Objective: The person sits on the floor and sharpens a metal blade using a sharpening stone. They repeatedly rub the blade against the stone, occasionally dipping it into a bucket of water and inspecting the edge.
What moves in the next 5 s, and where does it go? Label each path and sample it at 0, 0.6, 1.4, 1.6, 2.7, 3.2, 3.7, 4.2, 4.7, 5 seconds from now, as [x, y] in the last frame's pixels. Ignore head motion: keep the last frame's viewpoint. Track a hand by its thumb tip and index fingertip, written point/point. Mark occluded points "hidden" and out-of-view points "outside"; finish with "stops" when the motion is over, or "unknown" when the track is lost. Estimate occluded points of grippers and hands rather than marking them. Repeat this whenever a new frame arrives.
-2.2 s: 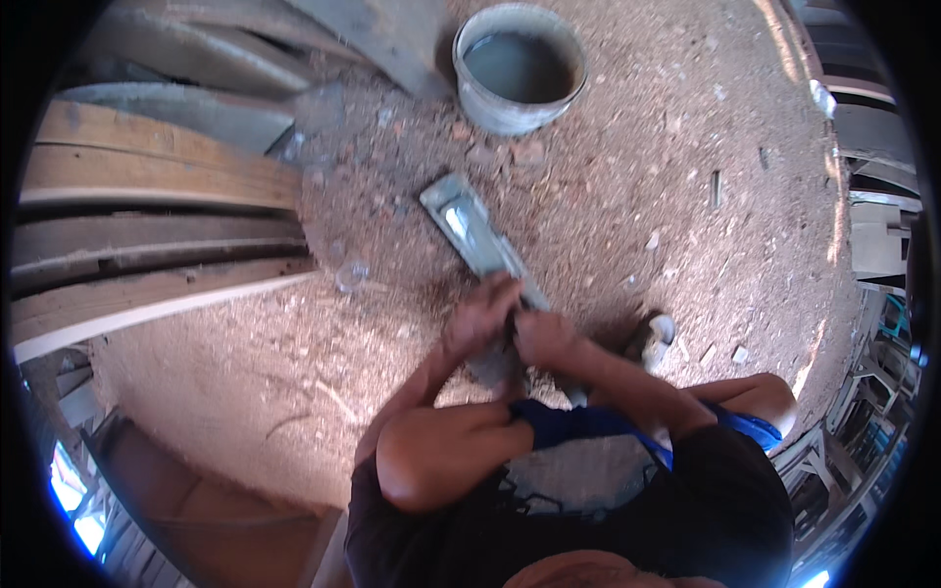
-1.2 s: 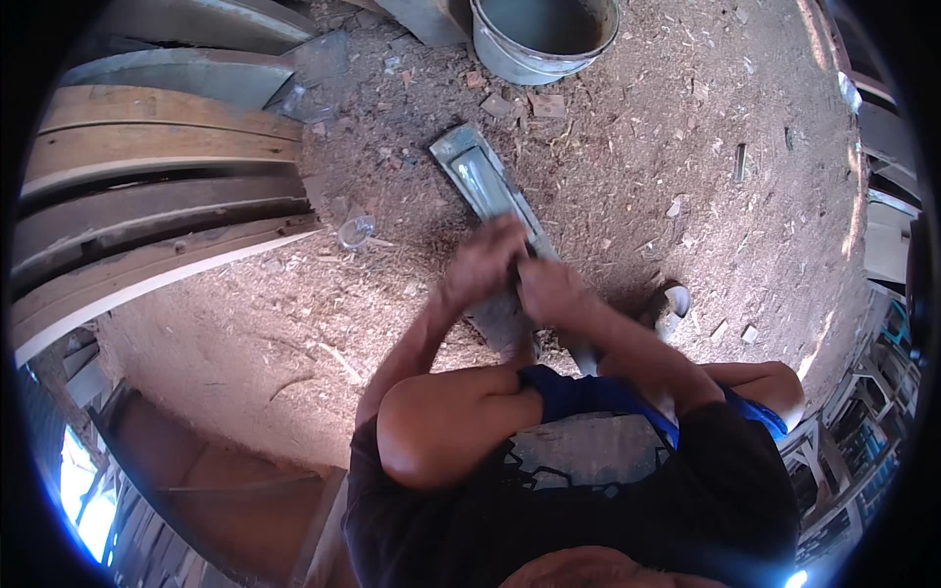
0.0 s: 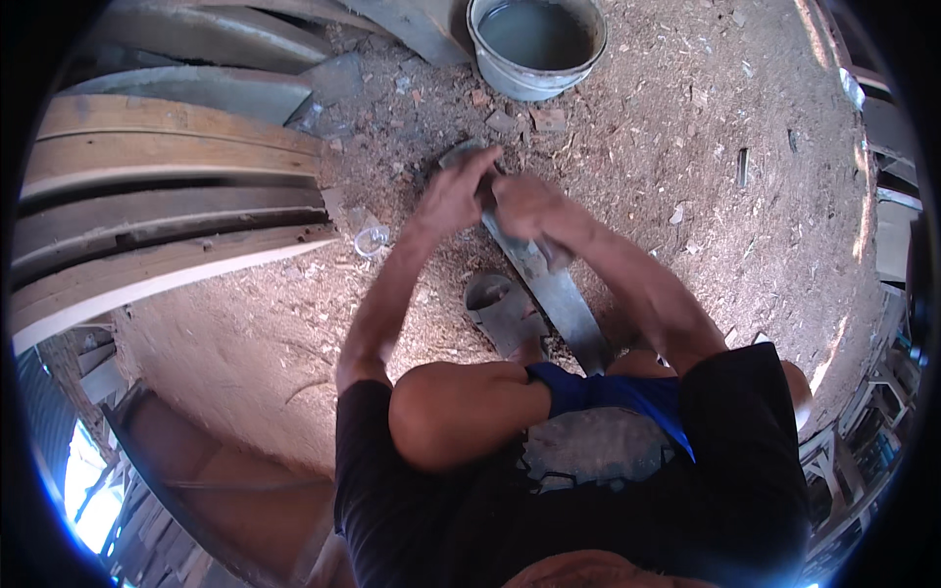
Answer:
metal chisel with wooden handle: [498, 191] [521, 220] [506, 206] [536, 275] [529, 256] [529, 256] [547, 198] [527, 235] [527, 240] [516, 221]
left hand: [493, 195]/[499, 166] [513, 229]/[515, 181] [498, 209]/[502, 161] [529, 261]/[533, 229] [518, 250]/[522, 213] [522, 253]/[525, 212] [501, 200]/[485, 175] [493, 211]/[502, 203] [476, 206]/[481, 197] [470, 202]/[454, 174]
right hand: [508, 223]/[510, 217] [522, 239]/[519, 229] [512, 233]/[511, 223] [537, 283]/[536, 270] [523, 266]/[516, 248] [525, 275]/[519, 253] [539, 205]/[529, 154] [531, 252]/[511, 202] [541, 251]/[522, 208] [532, 216]/[512, 178]

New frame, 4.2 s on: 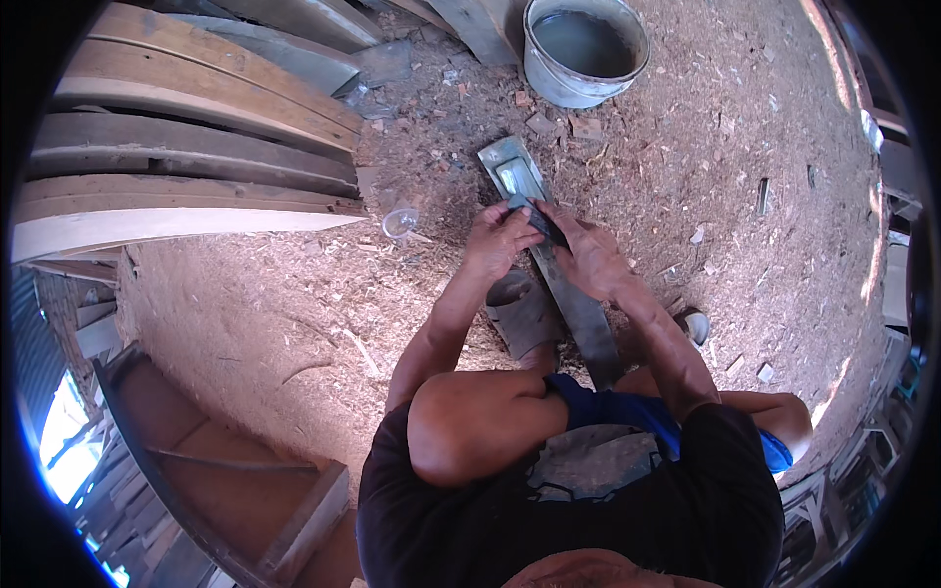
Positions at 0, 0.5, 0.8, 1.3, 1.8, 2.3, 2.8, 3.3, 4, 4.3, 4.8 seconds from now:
metal chisel with wooden handle: [556, 235] [554, 241] [546, 221] [546, 230] [548, 251] [549, 254] [561, 263] [554, 287] [557, 285] [557, 284] [591, 251]
left hand: [525, 208]/[534, 203] [508, 203]/[514, 196] [504, 197]/[492, 167] [528, 242]/[535, 198] [533, 254]/[539, 219] [514, 243]/[491, 205] [497, 241]/[532, 225] [492, 276]/[541, 276] [492, 264]/[544, 272] [497, 267]/[548, 273] [546, 206]/[574, 194]
right hand: [558, 252]/[544, 201] [567, 253]/[553, 209] [562, 218]/[546, 180] [553, 231]/[546, 205] [552, 258]/[547, 238] [557, 263]/[547, 229] [565, 263]/[560, 249] [563, 280]/[554, 274] [566, 279]/[556, 279] [564, 277]/[557, 277] [596, 242]/[584, 243]

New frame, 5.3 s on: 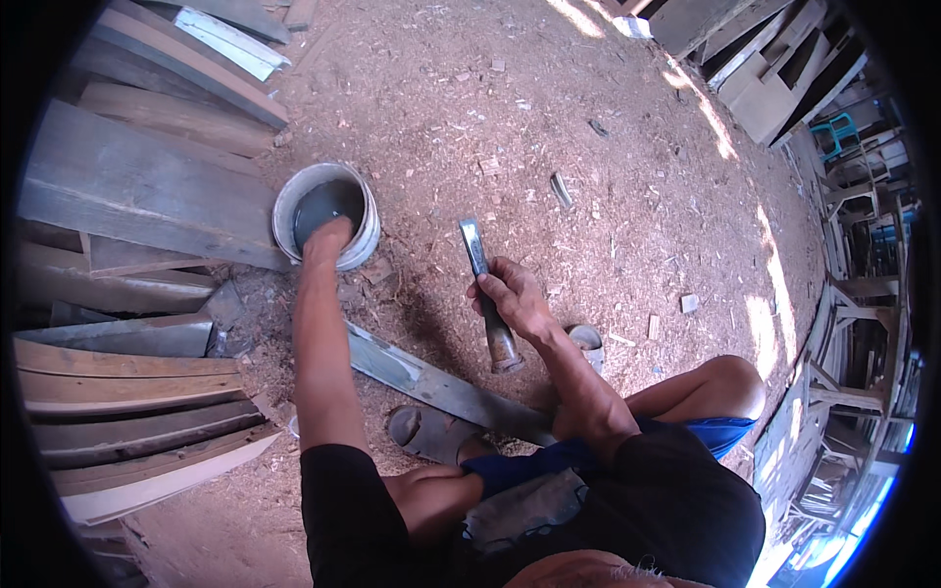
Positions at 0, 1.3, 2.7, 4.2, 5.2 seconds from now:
metal chisel with wooden handle: [487, 294] [456, 297] [440, 321] [440, 325] [437, 383]
left hand: [352, 215]/[346, 214] [395, 252]/[396, 238] [415, 276]/[414, 232] [404, 278]/[401, 231] [426, 391]/[408, 359]
right hand: [487, 273]/[483, 278] [450, 297]/[446, 291] [440, 315]/[424, 312] [439, 323]/[424, 320] [441, 390]/[426, 364]

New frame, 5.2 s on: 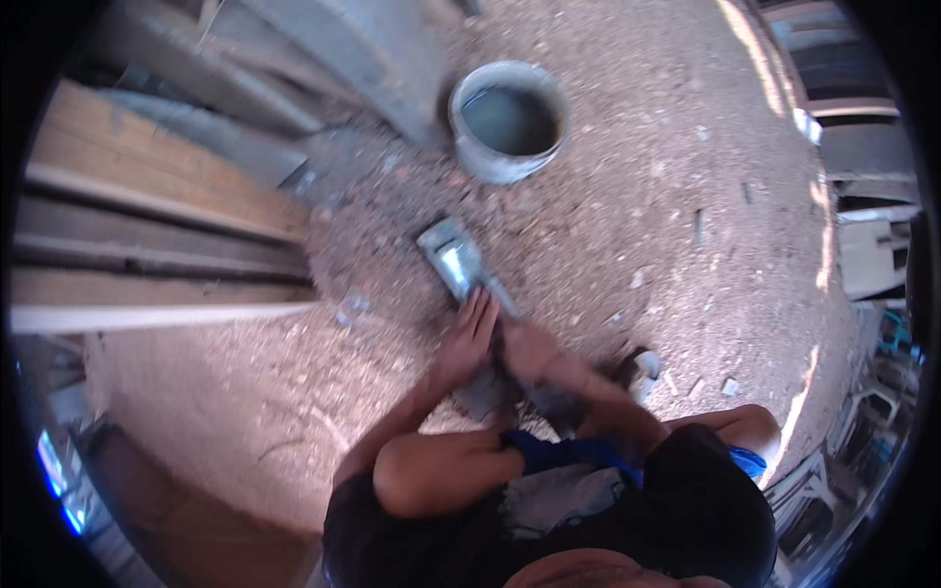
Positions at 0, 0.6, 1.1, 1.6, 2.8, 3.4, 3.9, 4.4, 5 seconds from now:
metal chisel with wooden handle: [500, 335] [499, 357] [498, 347] [489, 337] [465, 266] [492, 323] [494, 329] [497, 328] [504, 361]
left hand: [485, 338]/[486, 299] [487, 341]/[494, 320] [478, 326]/[491, 304] [479, 329]/[485, 309] [457, 271]/[465, 238] [484, 316]/[486, 292] [482, 318]/[486, 294] [485, 319]/[488, 296] [490, 342]/[496, 320]
right hand: [499, 344]/[495, 310] [502, 362]/[500, 334] [497, 353]/[497, 346] [497, 353]/[490, 311] [474, 297]/[471, 274] [492, 329]/[489, 308] [494, 338]/[489, 327] [493, 335]/[493, 316] [500, 361]/[499, 325]

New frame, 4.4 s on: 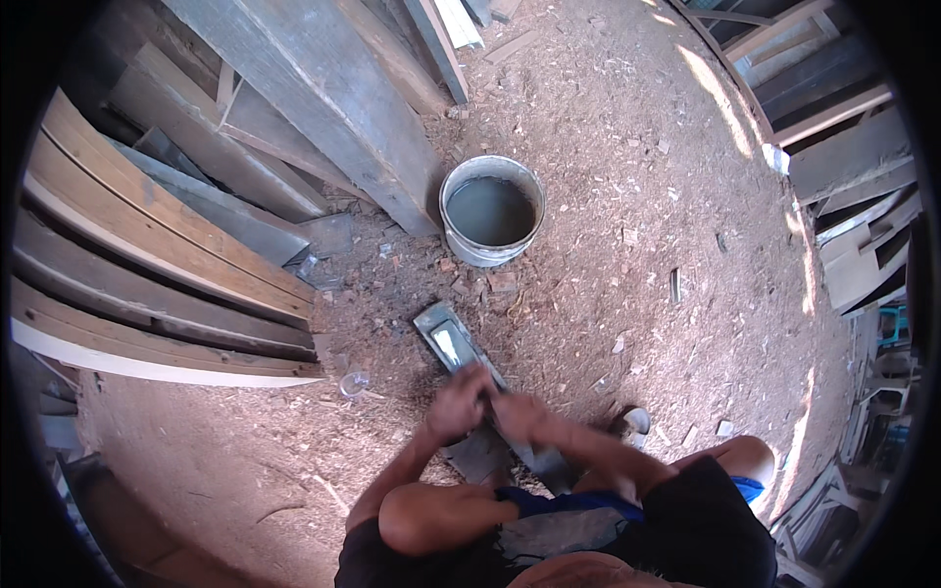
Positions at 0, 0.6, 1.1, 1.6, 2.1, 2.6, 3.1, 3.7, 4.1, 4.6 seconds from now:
metal chisel with wooden handle: [491, 400] [498, 429] [500, 427] [499, 427] [495, 431] [499, 425] [494, 412] [463, 361] [474, 393] [476, 395]
left hand: [479, 391]/[482, 371] [485, 413]/[490, 392] [485, 406]/[491, 380] [486, 409]/[492, 382] [480, 407]/[488, 385] [483, 399]/[491, 384] [483, 396]/[486, 375] [461, 373]/[468, 346] [471, 383]/[474, 350] [470, 386]/[472, 353]
right hand: [487, 406]/[487, 389] [495, 429]/[492, 397] [498, 429]/[495, 411] [497, 426]/[491, 408] [497, 433]/[496, 413] [498, 425]/[494, 406] [493, 414]/[487, 395] [470, 389]/[467, 373] [479, 402]/[471, 381] [479, 406]/[469, 376]

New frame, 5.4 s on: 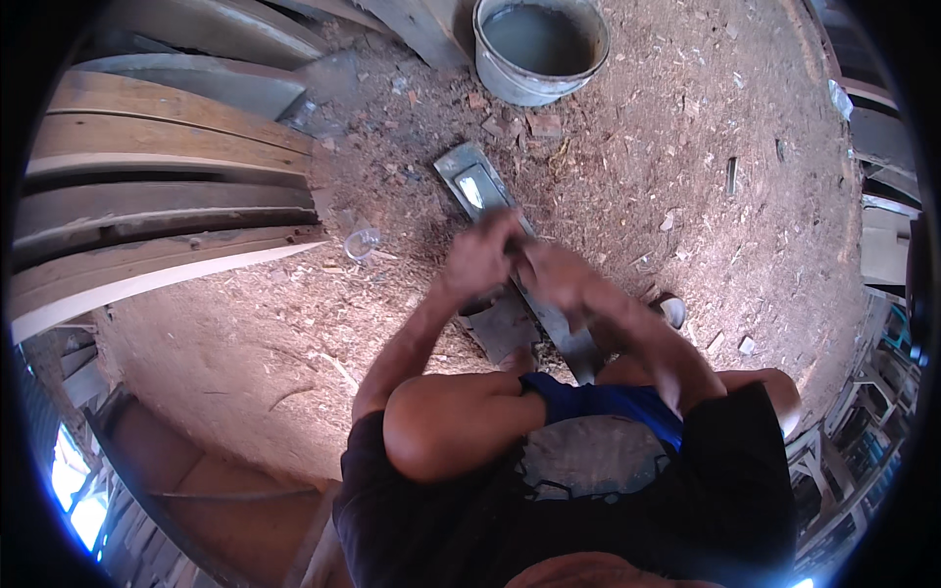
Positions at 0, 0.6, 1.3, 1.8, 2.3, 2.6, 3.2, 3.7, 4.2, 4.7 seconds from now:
metal chisel with wooden handle: [519, 254] [534, 290] [501, 200] [491, 200] [495, 211] [527, 289] [515, 244] [513, 241] [513, 263] [507, 243]
left hand: [512, 249]/[517, 208] [523, 276]/[528, 239] [499, 206]/[510, 156] [488, 201]/[497, 165] [486, 210]/[501, 170] [513, 265]/[524, 236] [504, 231]/[515, 195] [512, 234]/[513, 196] [510, 253]/[513, 215] [501, 230]/[509, 197]
right hand: [521, 261]/[513, 236] [530, 293]/[523, 261] [505, 228]/[501, 195] [501, 225]/[501, 211] [506, 234]/[501, 216] [523, 294]/[522, 279] [515, 261]/[512, 233] [513, 262]/[510, 234] [518, 280]/[515, 247] [511, 262]/[509, 228]

